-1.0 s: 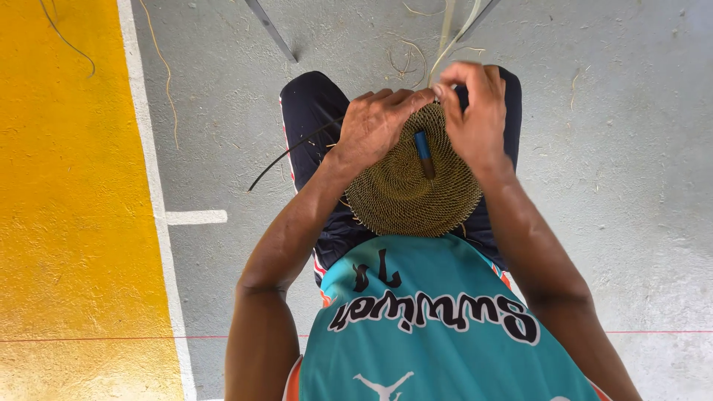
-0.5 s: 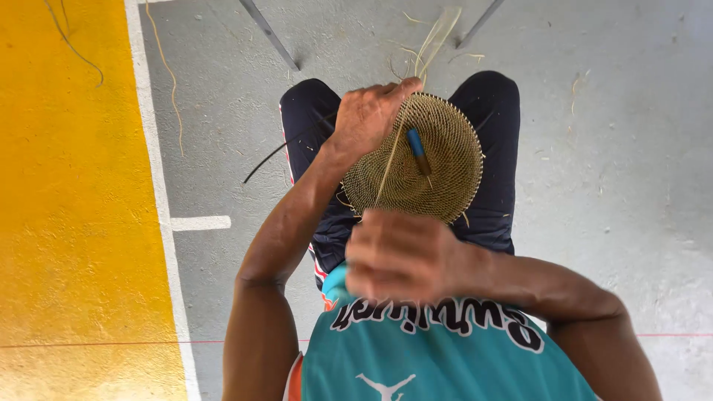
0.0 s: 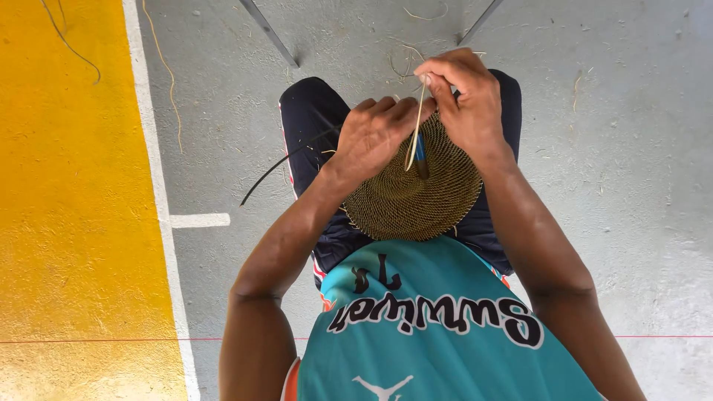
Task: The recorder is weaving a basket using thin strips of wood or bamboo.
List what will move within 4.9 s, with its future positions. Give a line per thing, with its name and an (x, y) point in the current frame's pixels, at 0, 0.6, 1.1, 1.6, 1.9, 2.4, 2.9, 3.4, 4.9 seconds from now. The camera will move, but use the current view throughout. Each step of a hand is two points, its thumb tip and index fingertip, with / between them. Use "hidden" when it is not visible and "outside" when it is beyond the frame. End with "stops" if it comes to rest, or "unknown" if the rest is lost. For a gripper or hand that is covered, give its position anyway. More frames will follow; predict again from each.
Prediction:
thin pale weaving strip: (418, 123) (438, 139) (461, 64) (456, 57) (442, 60) (452, 135) (388, 166) (432, 65) (494, 78)
left hand: (408, 120)/(431, 98) (406, 116)/(412, 100) (414, 114)/(415, 103) (413, 117)/(420, 103) (411, 110)/(423, 97) (412, 110)/(423, 95) (410, 108)/(416, 96) (405, 105)/(426, 90) (417, 117)/(424, 111)
right hand: (429, 73)/(425, 63) (428, 100)/(430, 99) (437, 122)/(442, 113) (433, 88)/(436, 88) (438, 105)/(441, 101) (396, 184)/(397, 164) (370, 241)/(377, 235) (460, 130)/(467, 112) (446, 112)/(451, 114)

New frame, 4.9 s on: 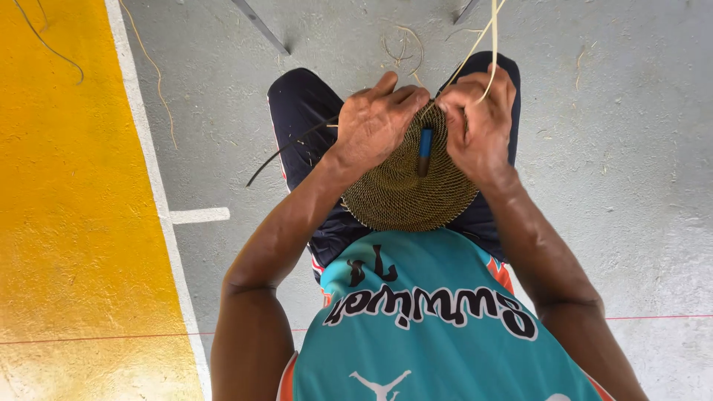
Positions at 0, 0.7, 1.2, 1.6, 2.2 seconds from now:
thin pale weaving strip: (492, 61) (444, 43) (412, 136) (452, 123) (460, 132)
left hand: (412, 106)/(419, 99) (406, 96)/(428, 77) (390, 103)/(405, 95) (400, 109)/(423, 83) (400, 109)/(420, 89)
right hand: (442, 99)/(447, 102) (425, 104)/(427, 96) (415, 83)/(406, 70) (436, 74)/(439, 67) (443, 82)/(448, 77)

